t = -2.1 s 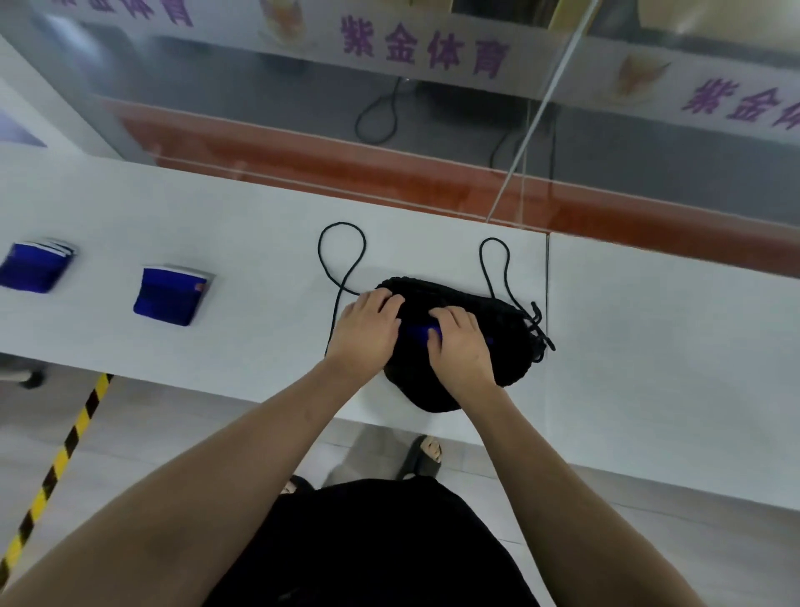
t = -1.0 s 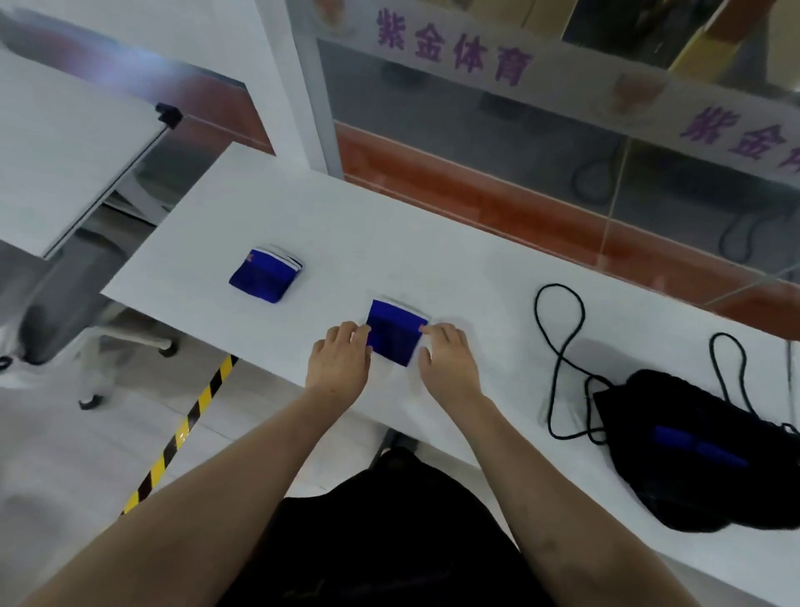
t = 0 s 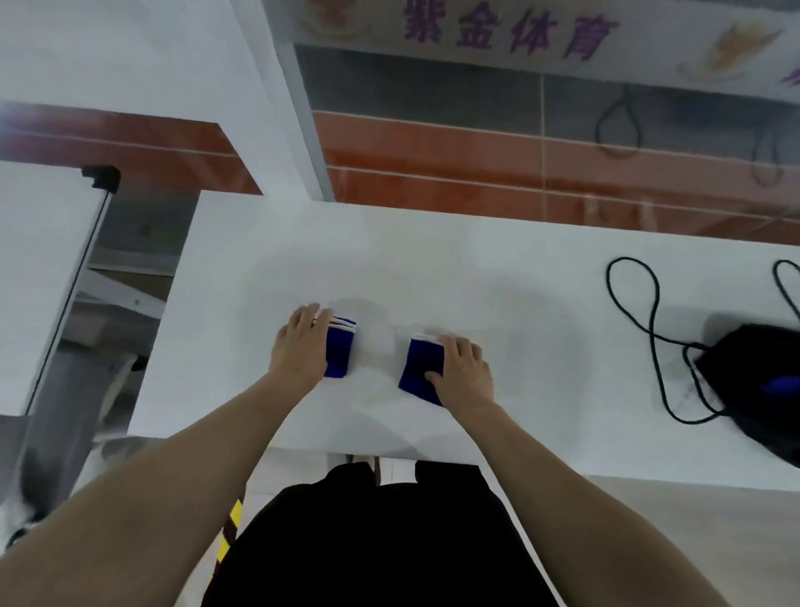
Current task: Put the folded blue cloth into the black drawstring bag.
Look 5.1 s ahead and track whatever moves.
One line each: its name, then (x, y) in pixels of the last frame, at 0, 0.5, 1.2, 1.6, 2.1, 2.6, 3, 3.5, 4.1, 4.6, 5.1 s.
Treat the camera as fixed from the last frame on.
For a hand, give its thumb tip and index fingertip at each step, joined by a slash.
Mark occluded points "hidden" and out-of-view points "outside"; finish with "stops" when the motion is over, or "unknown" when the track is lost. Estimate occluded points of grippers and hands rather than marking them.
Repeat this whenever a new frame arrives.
black drawstring bag: (760, 388) (760, 388) (760, 388) (760, 388) (760, 388) (760, 388) (760, 388) (760, 388) (760, 388) (775, 403) (797, 398)
folded blue cloth with white trim: (329, 345) (323, 350) (476, 361) (758, 467) outside outside outside outside outside outside outside
folded blue cloth with white trim: (428, 369) (418, 375) (535, 398) outside outside outside outside outside outside stops
left hand: (314, 357)/(325, 313) (315, 346)/(319, 313) (458, 352)/(449, 332) (697, 444)/(686, 416) outside outside outside outside outside (781, 385)/(766, 390) outside
right hand: (428, 375)/(444, 344) (418, 372)/(442, 353) (563, 401)/(549, 396) outside outside outside outside outside outside outside outside

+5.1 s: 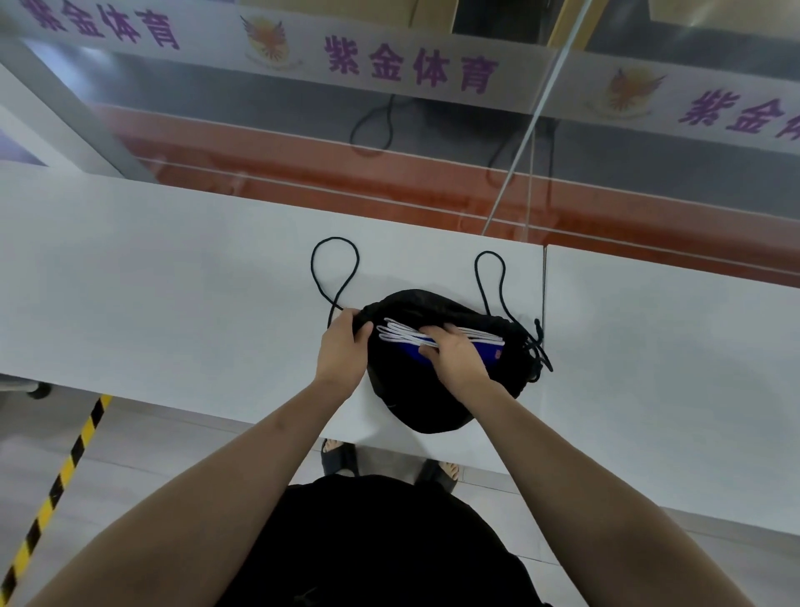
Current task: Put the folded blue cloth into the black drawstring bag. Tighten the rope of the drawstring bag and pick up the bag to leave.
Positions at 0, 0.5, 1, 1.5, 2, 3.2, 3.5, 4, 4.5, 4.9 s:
black drawstring bag: (431, 367) (433, 366) (437, 350) (432, 320) (428, 338) (425, 330) (435, 315) (429, 316) (423, 310) (416, 315)
folded blue cloth with white trim: (408, 342) (417, 326) (417, 326) (417, 326) (417, 326) hidden hidden hidden hidden hidden
left hand: (364, 321)/(365, 322) (364, 318)/(360, 330) (366, 291)/(367, 311) (306, 226)/(312, 242) (348, 316)/(353, 286) (334, 258)/(318, 275) (311, 213)/(310, 241) (292, 236)/(294, 263) (342, 268)/(340, 258) (324, 276)/(323, 266)
right hand: (423, 346)/(422, 328) (507, 342)/(519, 322) (515, 325)/(522, 336) (567, 286)/(563, 311) (543, 307)/(543, 318) (515, 298)/(516, 320) (555, 279)/(560, 310) (577, 293)/(576, 321) (458, 260)/(465, 246) (400, 267)/(418, 229)

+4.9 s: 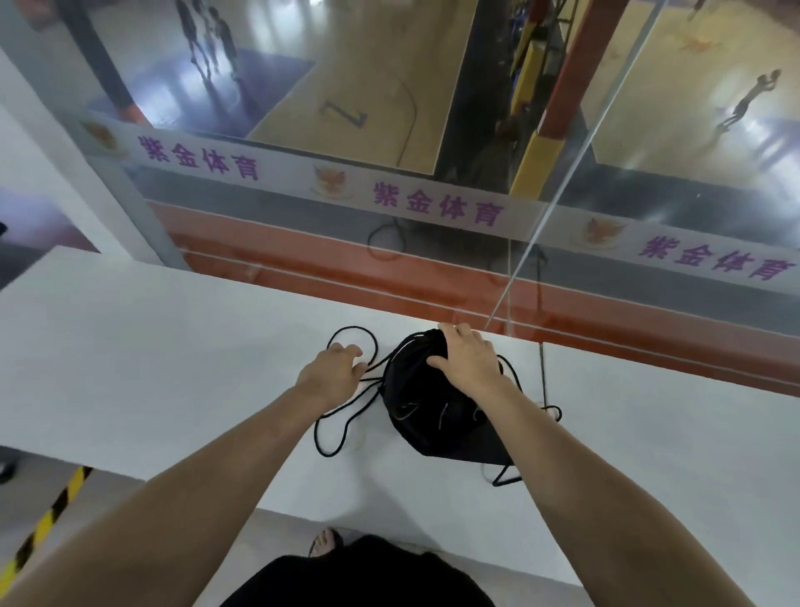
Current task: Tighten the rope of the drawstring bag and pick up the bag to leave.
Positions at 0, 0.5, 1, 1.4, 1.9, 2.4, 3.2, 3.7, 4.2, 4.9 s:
black drawstring bag: (440, 400) (407, 409) outside outside hidden hidden hidden hidden hidden hidden
left hand: (362, 362)/(359, 353) (286, 414)/(272, 402) outside unknown
right hand: (427, 357)/(442, 325) (373, 372)/(372, 343) (38, 606)/(4, 576) outside unknown

